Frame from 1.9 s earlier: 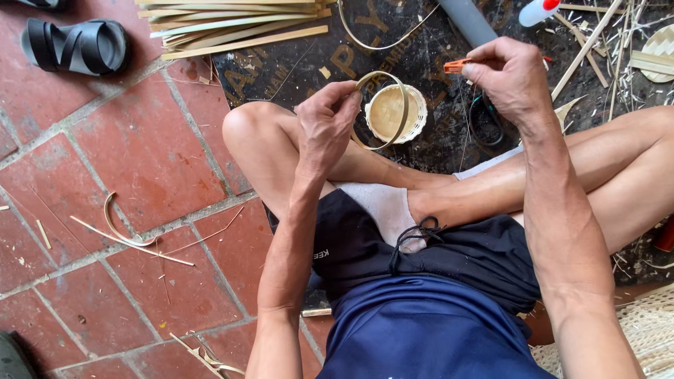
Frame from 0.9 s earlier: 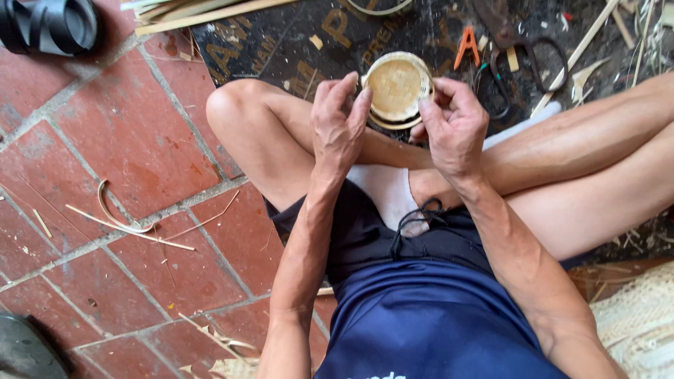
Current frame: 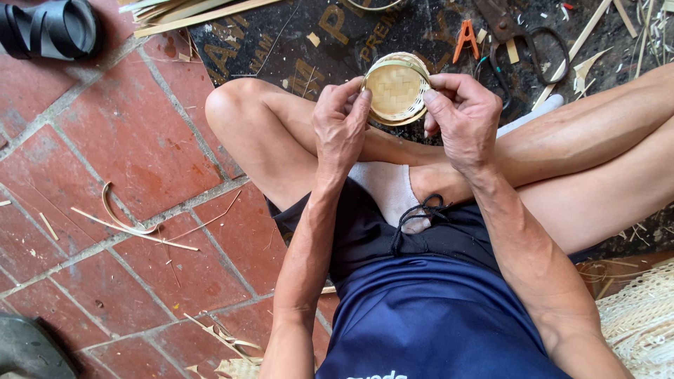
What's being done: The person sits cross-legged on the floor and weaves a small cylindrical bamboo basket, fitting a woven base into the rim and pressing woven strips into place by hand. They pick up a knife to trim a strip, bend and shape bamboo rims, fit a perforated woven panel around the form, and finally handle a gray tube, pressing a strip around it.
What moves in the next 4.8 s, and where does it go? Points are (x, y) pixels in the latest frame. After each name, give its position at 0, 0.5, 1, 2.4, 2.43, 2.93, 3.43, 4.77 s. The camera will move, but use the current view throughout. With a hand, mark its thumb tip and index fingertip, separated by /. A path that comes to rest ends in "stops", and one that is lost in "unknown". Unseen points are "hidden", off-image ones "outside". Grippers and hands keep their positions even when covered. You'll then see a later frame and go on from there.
small woven bamboo basket: (397, 87) (397, 87) (397, 87) (411, 90) (411, 90) (408, 89) (403, 72) (417, 24)
green-edged bamboo ring: (397, 93) (474, 82) (501, 73) (411, 93) (411, 94) (406, 92) (405, 82) (409, 37)
left hand: (369, 93)/(364, 79) (377, 81)/(372, 67) (352, 69)/(348, 50) (389, 104)/(378, 82) (389, 104)/(378, 82) (381, 93)/(377, 72) (378, 69)/(376, 59) (373, 12)/outside
right hand: (427, 93)/(427, 86) (501, 57)/(499, 52) (524, 73)/(523, 42) (438, 77)/(440, 63) (438, 76)/(441, 64) (426, 63)/(433, 58) (427, 45)/(432, 45) unknown

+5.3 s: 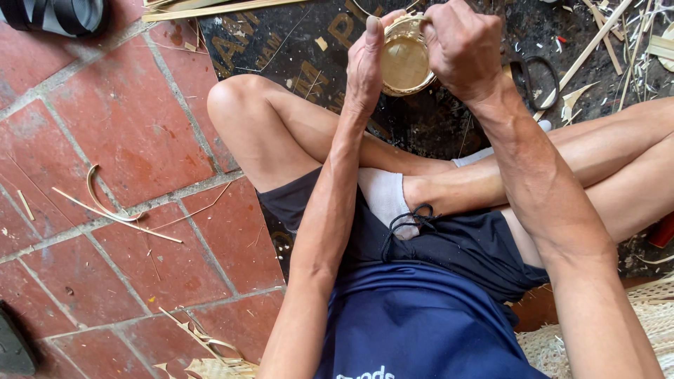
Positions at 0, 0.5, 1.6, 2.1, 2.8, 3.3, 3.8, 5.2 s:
small woven bamboo basket: (404, 57) (414, 98) (414, 98) (414, 98) (413, 80) (421, 44) (429, 50) (424, 71)
green-edged bamboo ring: (404, 59) (471, 22) (337, 20) (340, 37) stops
thin pale bamboo ring: hidden hidden (452, 25) (409, 124) (417, 86) (415, 57) (418, 62) (417, 72)
left hand: (371, 23)/(400, 13) (380, 58)/(381, 38) outside (381, 107)/(377, 92) (392, 86)/(389, 74) (393, 28)/(413, 19) (394, 28)/(417, 23) (386, 59)/(394, 36)
right hand: (433, 20)/(433, 24) (490, 7)/(490, 25) outside (439, 106)/(439, 97) (443, 66)/(448, 62) (438, 28)/(446, 17) (446, 22)/(452, 32) (419, 34)/(421, 39)

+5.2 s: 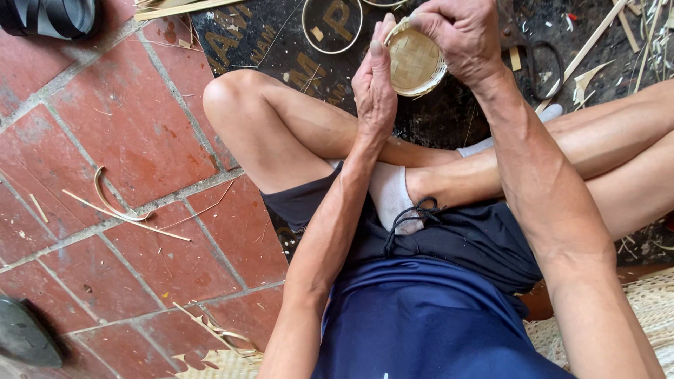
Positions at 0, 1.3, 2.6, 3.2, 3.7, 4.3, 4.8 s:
small woven bamboo basket: (414, 59) (411, 68) (413, 66) (413, 70) (414, 73) (415, 65) (418, 48)
thin pale bamboo ring: (414, 58) (411, 68) (414, 64) (414, 69) (414, 72) (415, 65) (419, 49)
left hand: (380, 45)/(388, 20) (377, 55)/(388, 34) (382, 57)/(385, 41) (377, 55)/(393, 38) (379, 55)/(384, 38) (391, 81)/(382, 65) (385, 49)/(379, 35)
right hand: (414, 16)/(416, 21) (418, 31)/(419, 26) (425, 22)/(410, 25) (419, 25)/(410, 32) (428, 31)/(425, 32) (440, 60)/(450, 56) (435, 78)/(441, 79)

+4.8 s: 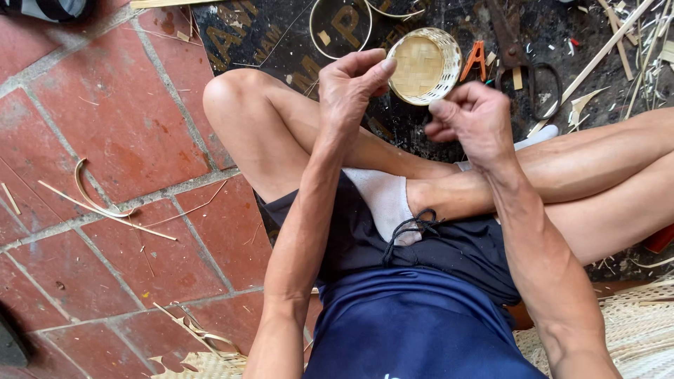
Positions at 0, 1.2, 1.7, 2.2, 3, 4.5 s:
small woven bamboo basket: (424, 66) (441, 87) (432, 98) (432, 98) (439, 94) (433, 95)
green-edged bamboo ring: (340, 26) (340, 26) (334, 21) (450, 108) (439, 97) (433, 99)
left hand: (392, 64)/(385, 49) (424, 50)/(424, 50) (379, 40)/(359, 31) (409, 137)/(417, 126) (421, 141)/(433, 124) (413, 131)/(413, 127)
right hand: (440, 96)/(445, 98) (461, 71)/(463, 64) (478, 82)/(475, 85) (506, 98)/(490, 75) (466, 139)/(457, 128) (449, 136)/(441, 127)

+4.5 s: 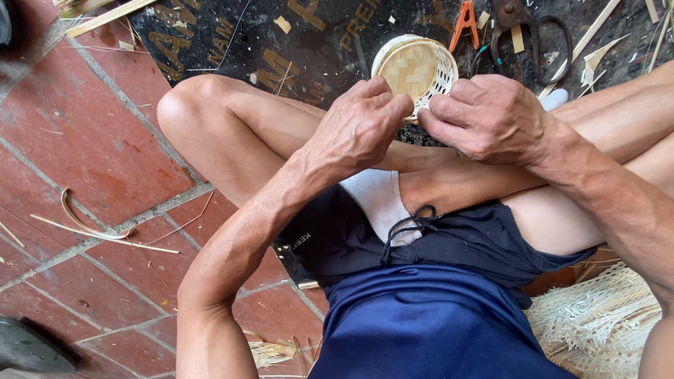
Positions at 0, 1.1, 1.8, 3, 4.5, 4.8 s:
left hand: (396, 121)/(395, 116) (401, 120)/(399, 107) (392, 133)/(403, 109) (392, 124)/(405, 109) (407, 128)/(411, 112) (406, 133)/(410, 119)
right hand: (439, 122)/(428, 113) (431, 117)/(431, 115) (437, 118)/(438, 112) (428, 116)/(446, 119) (437, 118)/(434, 109) (436, 118)/(437, 111)

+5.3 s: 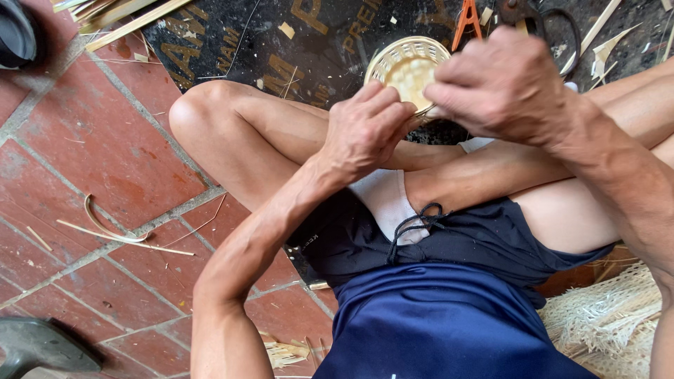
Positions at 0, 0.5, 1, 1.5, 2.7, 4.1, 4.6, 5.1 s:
small woven bamboo basket: (408, 78) (420, 161) (432, 156) (408, 83) (403, 86) (403, 116) (408, 118) (409, 121)
green-edged bamboo ring: (408, 76) (415, 147) (427, 130) (408, 81) (403, 85) (403, 114) (408, 117) (409, 121)
left hand: (417, 122)/(410, 113) (416, 193)/(406, 185) (408, 173)/(404, 153) (397, 136)/(410, 114) (385, 75)/(371, 49) (397, 90)/(379, 94) (397, 95)/(380, 104) (387, 114)/(385, 93)
right hand: (431, 104)/(435, 94) (440, 166)/(441, 151) (453, 143)/(451, 136) (430, 113)/(432, 101) (417, 62)/(442, 76) (423, 96)/(425, 79) (423, 111)/(422, 90) (416, 104)/(423, 85)

